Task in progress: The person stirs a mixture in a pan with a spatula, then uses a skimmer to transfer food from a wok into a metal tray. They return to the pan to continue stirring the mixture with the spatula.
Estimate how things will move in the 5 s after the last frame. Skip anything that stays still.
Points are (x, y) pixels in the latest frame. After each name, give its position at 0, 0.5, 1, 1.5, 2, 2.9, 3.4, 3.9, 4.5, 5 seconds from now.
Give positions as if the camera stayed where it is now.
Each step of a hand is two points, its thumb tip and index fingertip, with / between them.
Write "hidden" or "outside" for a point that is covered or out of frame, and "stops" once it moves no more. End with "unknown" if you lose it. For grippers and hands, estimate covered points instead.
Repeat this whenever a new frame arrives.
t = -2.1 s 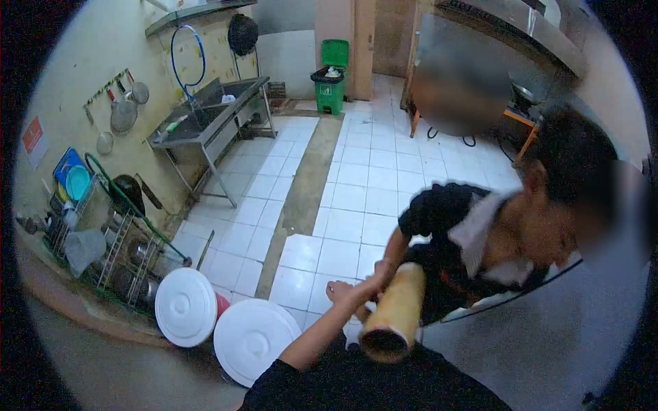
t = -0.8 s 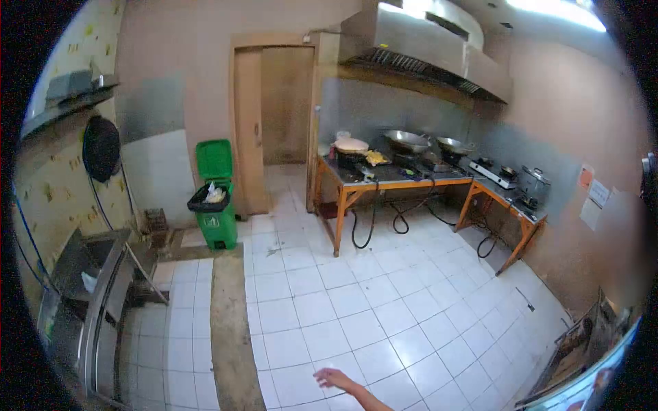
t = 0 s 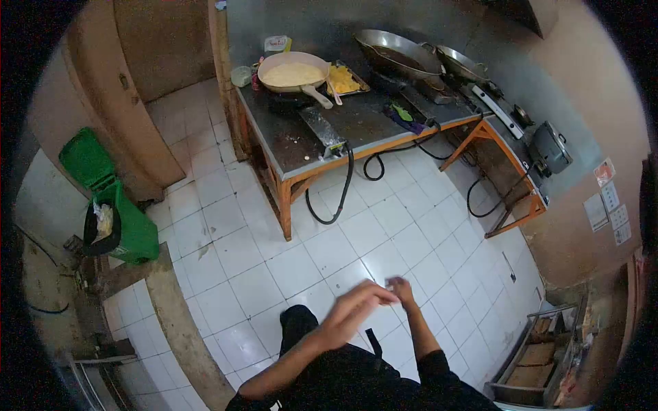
pale pink spatula: (334, 90) (325, 47) (330, 17) (306, 20) (273, 34) (266, 51) (264, 42) (286, 31) (295, 26) (301, 29)
left hand: (378, 305)/(392, 302) (319, 122)/(332, 131) (320, 85)/(326, 87) (321, 89)/(325, 93) (320, 87)/(324, 95) (312, 89)/(326, 95) stops
right hand: (393, 280)/(388, 282) (340, 99)/(347, 90) (364, 65)/(364, 70) (340, 38)/(340, 40) (311, 57)/(314, 59) (311, 53)/(313, 57) (293, 59)/(297, 60) (307, 51)/(310, 53) (323, 49)/(328, 51) (327, 54)/(335, 54)

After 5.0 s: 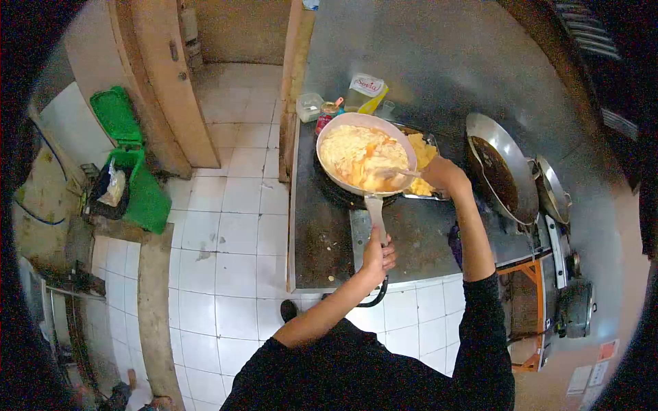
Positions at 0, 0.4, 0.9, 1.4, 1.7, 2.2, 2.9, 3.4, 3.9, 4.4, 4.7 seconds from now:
pale pink frying pan: (366, 154) (366, 154) (366, 154) (365, 156) (363, 155) (363, 156) (369, 158) (368, 156) (369, 155) (381, 156) (379, 157)
pale pink spatula: (399, 172) (400, 146) (378, 146) (397, 168) (376, 174) (367, 143) (387, 168) (395, 181) (391, 136) (384, 175) (412, 177)
right hand: (422, 172)/(433, 174) (418, 148)/(421, 152) (394, 144)/(400, 144) (426, 163)/(441, 171) (394, 171)/(408, 176) (383, 148)/(391, 151) (406, 166)/(409, 164) (408, 175)/(427, 172) (401, 145)/(408, 148) (397, 178)/(400, 174) (438, 177)/(442, 178)

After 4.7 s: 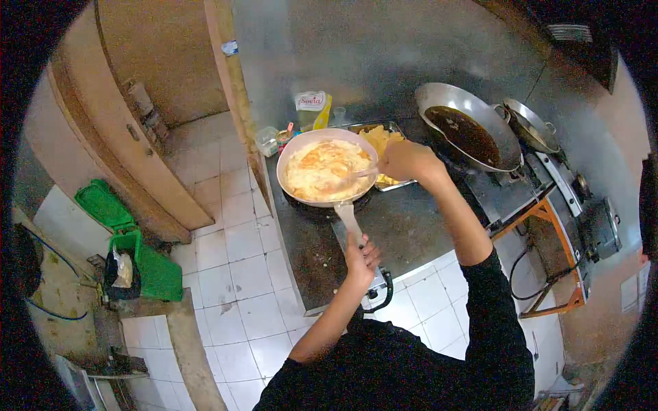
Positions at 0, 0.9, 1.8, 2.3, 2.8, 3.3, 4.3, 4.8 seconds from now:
pale pink spatula: (359, 175) (349, 137) (372, 164) (331, 176) (338, 158) (373, 158) (312, 146) (368, 160)
right hand: (382, 165)/(390, 164) (357, 138)/(362, 140) (404, 156)/(409, 164) (356, 176)/(356, 184) (345, 171)/(349, 173) (384, 163)/(389, 167) (335, 124)/(333, 127) (383, 143)/(384, 143)

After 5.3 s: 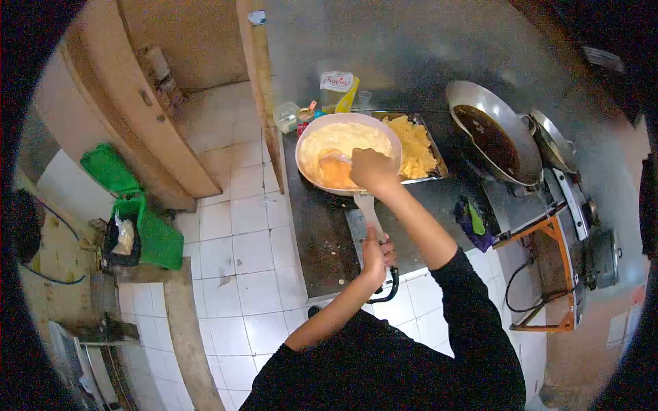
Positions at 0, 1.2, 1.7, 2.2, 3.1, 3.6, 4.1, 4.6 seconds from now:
pale pink spatula: (342, 160) (384, 145) (355, 116) (374, 184) (361, 200) stops
left hand: (369, 224)/(385, 239) (369, 224)/(384, 236) (371, 225)/(385, 236) (376, 224)/(392, 234) (389, 237)/(410, 236) (376, 263)/(395, 241) (392, 261)/(392, 241) (481, 272)/(473, 267)
right hand: (357, 167)/(361, 164) (403, 139)/(408, 132) (376, 109)/(388, 111) (393, 203)/(395, 199) (475, 298)/(474, 293) (510, 317)/(506, 318) (560, 220)/(558, 220) (548, 198)/(548, 204)

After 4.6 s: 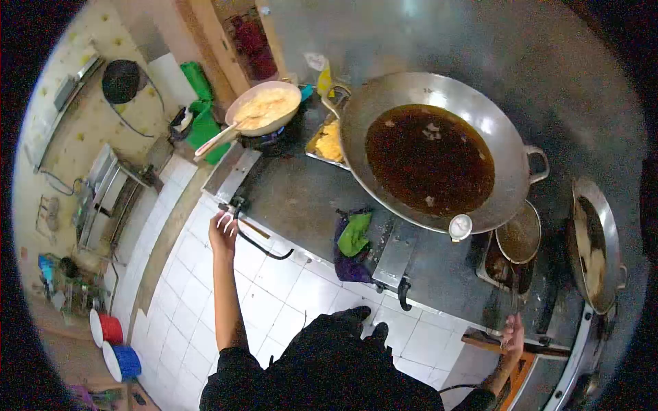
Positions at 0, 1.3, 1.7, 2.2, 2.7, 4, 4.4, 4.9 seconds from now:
pale pink spatula: (227, 130) (232, 129) (233, 128) (223, 116) (215, 108) (241, 115) (244, 117) (274, 111)
large mesh skimmer: (518, 232) (537, 224) (531, 224) (536, 223) (539, 218) (546, 225) (548, 227) (551, 221)
left hand: (216, 217)/(223, 214) (214, 143)/(206, 134) (213, 146)/(205, 136) (203, 117)/(199, 119) (194, 117)/(188, 123) (228, 132)/(234, 135) (230, 133)/(236, 137) (256, 130)/(267, 138)
right hand: (520, 313)/(511, 320) (517, 320)/(514, 328) (514, 315)/(506, 329) (517, 317)/(505, 332) (517, 309)/(507, 324) (522, 312)/(513, 325) stops

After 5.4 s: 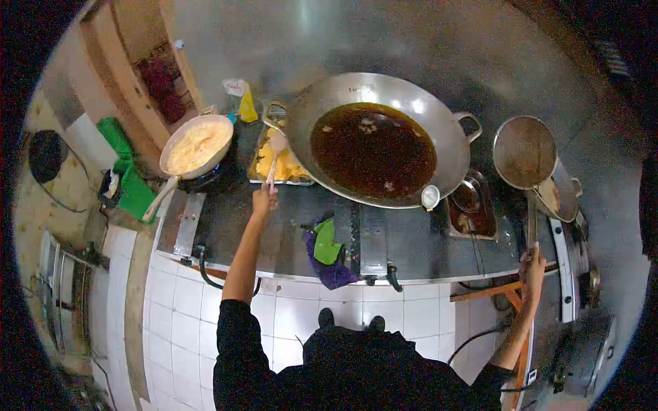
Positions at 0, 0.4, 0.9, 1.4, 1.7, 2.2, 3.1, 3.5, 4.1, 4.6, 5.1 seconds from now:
pale pink spatula: (275, 163) (287, 175) hidden hidden hidden hidden hidden hidden hidden hidden hidden
large mesh skimmer: (524, 153) (575, 159) (587, 186) (557, 192) (554, 183) (544, 163) (565, 149) (559, 169) (515, 200) (513, 205) (515, 208)
small wire-handled strainer: (466, 197) (466, 197) (466, 197) (466, 197) (466, 197) (466, 197) (471, 190) (469, 180) (464, 188) (459, 191) (455, 197)
left hand: (265, 180)/(276, 191) (284, 172)/(292, 183) (295, 199)/(298, 202) (290, 288)/(286, 283) (315, 347)/(315, 347) (386, 327)/(378, 328) (491, 241)/(490, 243) (482, 232)/(483, 235) (480, 236)/(478, 239) (471, 249)/(470, 246) (468, 259)/(467, 252)
right hand: (538, 244)/(528, 258) (588, 224)/(586, 221) (602, 191)/(604, 191) (598, 190)/(594, 193) (581, 196)/(577, 201) (570, 191)/(568, 195) (585, 193)/(584, 196) (582, 221)/(581, 222) (540, 265)/(545, 248) (531, 292)/(537, 272) (528, 299)/(536, 275)

